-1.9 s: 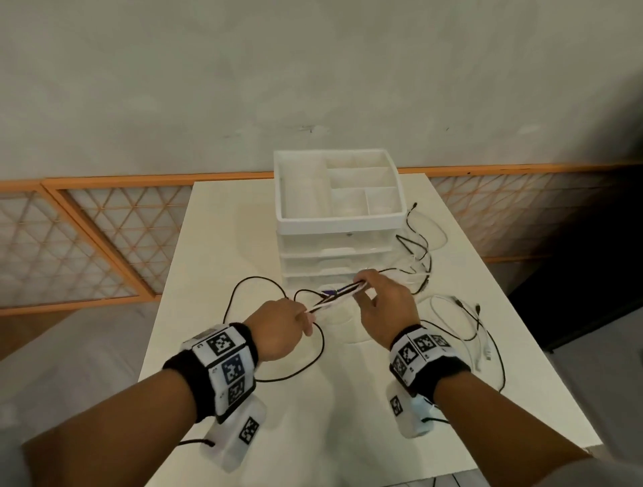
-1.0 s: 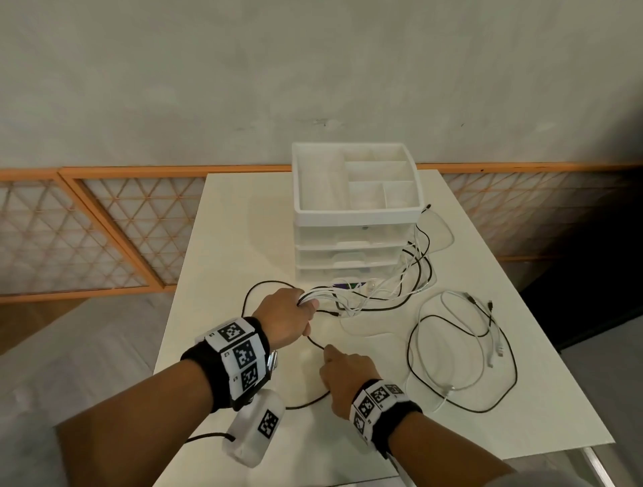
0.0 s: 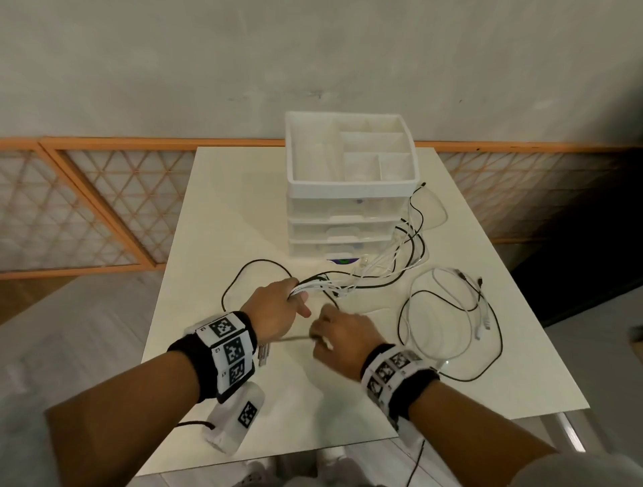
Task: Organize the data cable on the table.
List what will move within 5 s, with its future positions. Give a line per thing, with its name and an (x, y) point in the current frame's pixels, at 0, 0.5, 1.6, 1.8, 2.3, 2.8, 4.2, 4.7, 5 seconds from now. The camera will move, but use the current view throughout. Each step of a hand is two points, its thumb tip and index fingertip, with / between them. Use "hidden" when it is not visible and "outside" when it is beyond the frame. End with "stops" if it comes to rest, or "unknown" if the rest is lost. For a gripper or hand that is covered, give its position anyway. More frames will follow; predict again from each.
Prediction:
bundle of black and white cables: (352, 277) (341, 263) (363, 253) (363, 254) (363, 260) (365, 274) (370, 237) (358, 248) (365, 255)
black data cable: (281, 297) (346, 219) (391, 229) (399, 215) (402, 239) (413, 227) hidden hidden hidden
white data cable: (364, 305) (364, 305) (364, 305) (364, 305) (364, 305) (364, 305) (364, 305) (364, 305) (351, 285)
left hand: (304, 288)/(307, 299) (285, 265)/(282, 283) (334, 243)/(330, 262) (332, 245)/(325, 261) (333, 256)/(316, 275) (332, 277)/(316, 296) (363, 208)/(361, 239) (304, 262)/(310, 281) (310, 264)/(320, 282)
right hand: (312, 343)/(313, 337) (434, 169)/(431, 176) (432, 184)/(436, 187) (457, 145)/(457, 143) (453, 196)/(450, 180) (458, 167)/(479, 123) (350, 256)/(351, 236) (386, 269)/(388, 249) (340, 309)/(335, 291)

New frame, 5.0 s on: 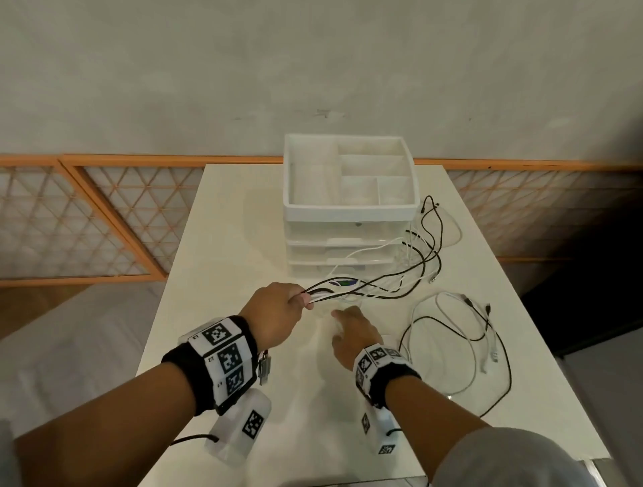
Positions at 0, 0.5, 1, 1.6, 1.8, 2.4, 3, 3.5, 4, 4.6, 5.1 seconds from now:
bundle of black and white cables: (360, 282) (351, 279) (349, 273) (353, 276) (354, 280) (349, 279) (352, 280) (363, 264) (368, 272) (350, 251) (350, 265)
white data cable: (450, 343) (450, 343) (450, 343) (450, 343) (450, 343) (450, 343) (450, 343) (450, 343) (450, 343) (405, 316) (414, 167)
white data cable: (350, 309) (344, 329) (330, 365) (400, 320) (431, 274) (411, 228) (392, 214) hidden hidden hidden hidden
left hand: (303, 290)/(311, 309) (303, 291)/(291, 307) (320, 284)/(321, 293) (320, 260)/(314, 269) (311, 261)/(295, 280) (298, 261)/(274, 282) (303, 268)/(284, 283) (327, 250)/(323, 264) (336, 261)/(324, 287) (339, 236)/(356, 252) (311, 244)/(318, 257)
right hand: (336, 335)/(333, 314) (352, 314)/(354, 317) (348, 318)/(334, 315) (413, 343)/(419, 356) (468, 261)/(459, 256) (497, 149)/(479, 171) (448, 140)/(456, 141) (412, 259)/(420, 211) (385, 274)/(395, 241) (365, 264)/(368, 279) (449, 178)/(446, 177)

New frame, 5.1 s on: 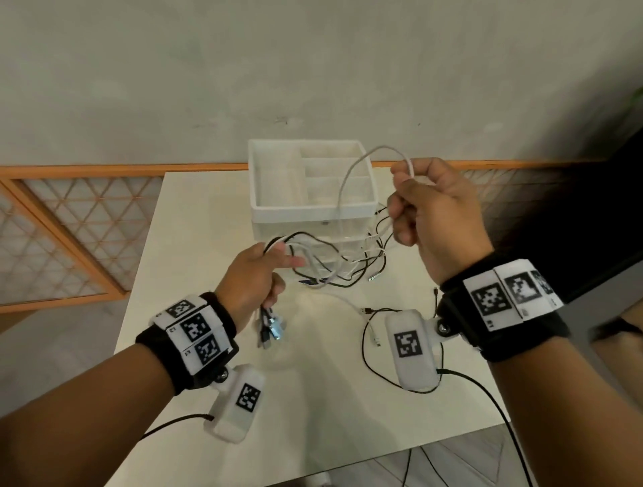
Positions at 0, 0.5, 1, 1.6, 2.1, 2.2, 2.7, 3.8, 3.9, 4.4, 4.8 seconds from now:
bundle of black and white cables: (320, 259) (328, 284) (332, 273) (333, 270) (320, 269) (320, 271) (321, 270) (326, 276) (329, 280) (341, 285) (321, 275)
black data cable: (400, 353) (400, 353) (400, 353) (400, 353) (400, 353) (400, 353) (400, 353) (400, 353) (400, 353) (384, 371) (397, 314)
white data cable: (367, 161) (399, 205) hidden hidden hidden hidden hidden hidden hidden hidden hidden
left hand: (281, 242)/(288, 254) (286, 284)/(277, 309) (287, 266)/(283, 292) (300, 258)/(301, 282) (291, 242)/(281, 274) (290, 253)/(271, 278) (274, 250)/(257, 275) (279, 290)/(281, 307) (272, 291)/(272, 307) (289, 293)/(275, 312) (288, 278)/(278, 290)
right hand: (399, 173)/(397, 172) (436, 173)/(438, 159) (403, 190)/(423, 170) (375, 217)/(373, 222) (360, 277)/(348, 280) (377, 250)/(374, 255) (382, 270)/(380, 277) (352, 275)/(347, 257) (359, 300)/(355, 269) (401, 334)/(397, 332) (384, 277)/(381, 277)

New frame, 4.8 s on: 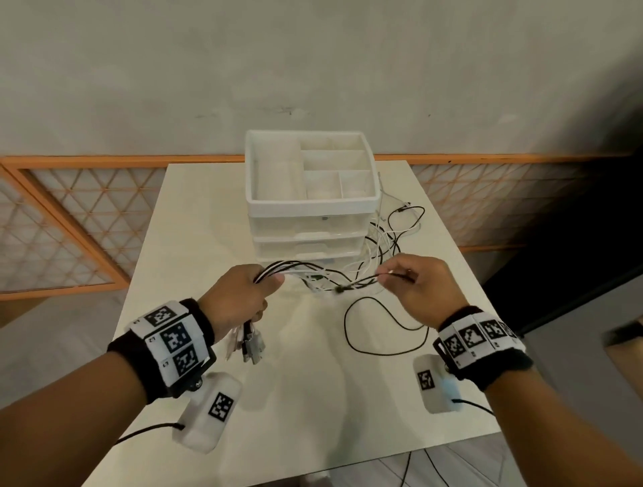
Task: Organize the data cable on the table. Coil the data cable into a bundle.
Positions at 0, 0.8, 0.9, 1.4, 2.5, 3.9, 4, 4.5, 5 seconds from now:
bundle of black and white cables: (316, 273) (313, 264) (318, 268) (323, 270) (329, 314) (316, 291) (317, 291) (321, 283) (319, 292)
black data cable: (384, 321) (398, 253) (358, 226) (360, 189) hidden hidden hidden hidden hidden
left hand: (282, 275)/(271, 287) (272, 245)/(249, 268) (273, 248)/(251, 271) (284, 251)/(263, 274) (274, 318)/(273, 330) (289, 240)/(308, 266) (304, 247)/(310, 266) (318, 265)/(311, 278) (309, 265)/(287, 243)
right hand: (382, 276)/(380, 276) (413, 263)/(419, 275) (419, 232)/(418, 247) (402, 152)/(409, 143) (369, 327)/(371, 293) (309, 292)/(296, 269) (310, 293)/(298, 270) (305, 283)/(308, 281) (302, 293)/(312, 289)

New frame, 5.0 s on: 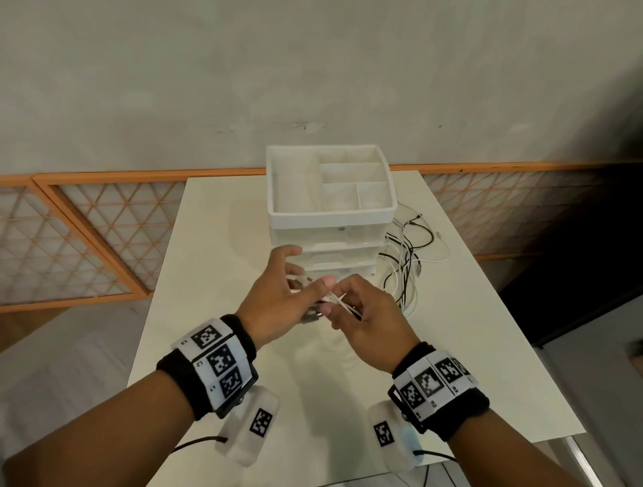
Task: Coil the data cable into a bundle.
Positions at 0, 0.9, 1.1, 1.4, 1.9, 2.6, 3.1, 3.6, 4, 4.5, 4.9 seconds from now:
bundle of black and white cables: (342, 301) (335, 293) (332, 279) (338, 285) (332, 260) (331, 249) (357, 268) (343, 278) (337, 292) (332, 230) (328, 233)
left hand: (332, 275)/(308, 254) (338, 275)/(303, 306) (317, 249)/(275, 275) (302, 265)/(276, 298) (266, 197)/(241, 239) (249, 192)/(245, 220) (307, 210)/(288, 236) (285, 230)/(271, 259) (289, 251)/(274, 271) (334, 189)/(320, 224) (321, 209)/(312, 240)
right hand: (325, 302)/(334, 299) (338, 301)/(339, 298) (354, 303)/(358, 307) (399, 278)/(390, 279) (428, 298)/(431, 301) (446, 232)/(434, 227) (506, 138)/(494, 142) (484, 164)/(517, 125) (438, 237)/(459, 191) (307, 246)/(319, 171) (331, 236)/(327, 218)

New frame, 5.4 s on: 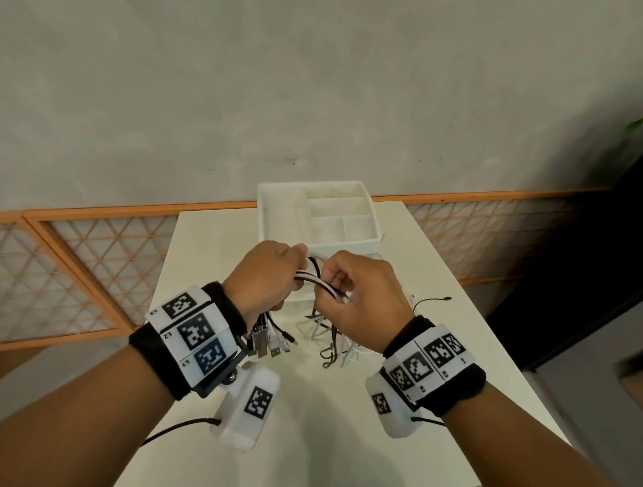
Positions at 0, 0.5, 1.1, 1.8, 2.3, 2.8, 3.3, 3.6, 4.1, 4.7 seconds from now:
bundle of black and white cables: (315, 281) (321, 275) (324, 277) (325, 270) (343, 273) (341, 297) (335, 277) (323, 255) (338, 245) (335, 253)
left hand: (305, 247)/(302, 276) (300, 224)/(296, 247) (296, 225)/(300, 241) (305, 246)/(303, 270) (294, 280)/(288, 309) (362, 237)/(359, 255) (330, 229)/(322, 265) (297, 204)/(291, 244) (299, 220)/(288, 259) (291, 215)/(278, 255)
right hand: (318, 289)/(323, 286) (335, 308)/(346, 325) (352, 321)/(370, 255) (339, 283)/(330, 272) (392, 235)/(397, 246) (352, 273)/(353, 258) (373, 290)/(377, 297) (367, 290)/(387, 297) (432, 226)/(422, 225) (429, 278)/(422, 284)

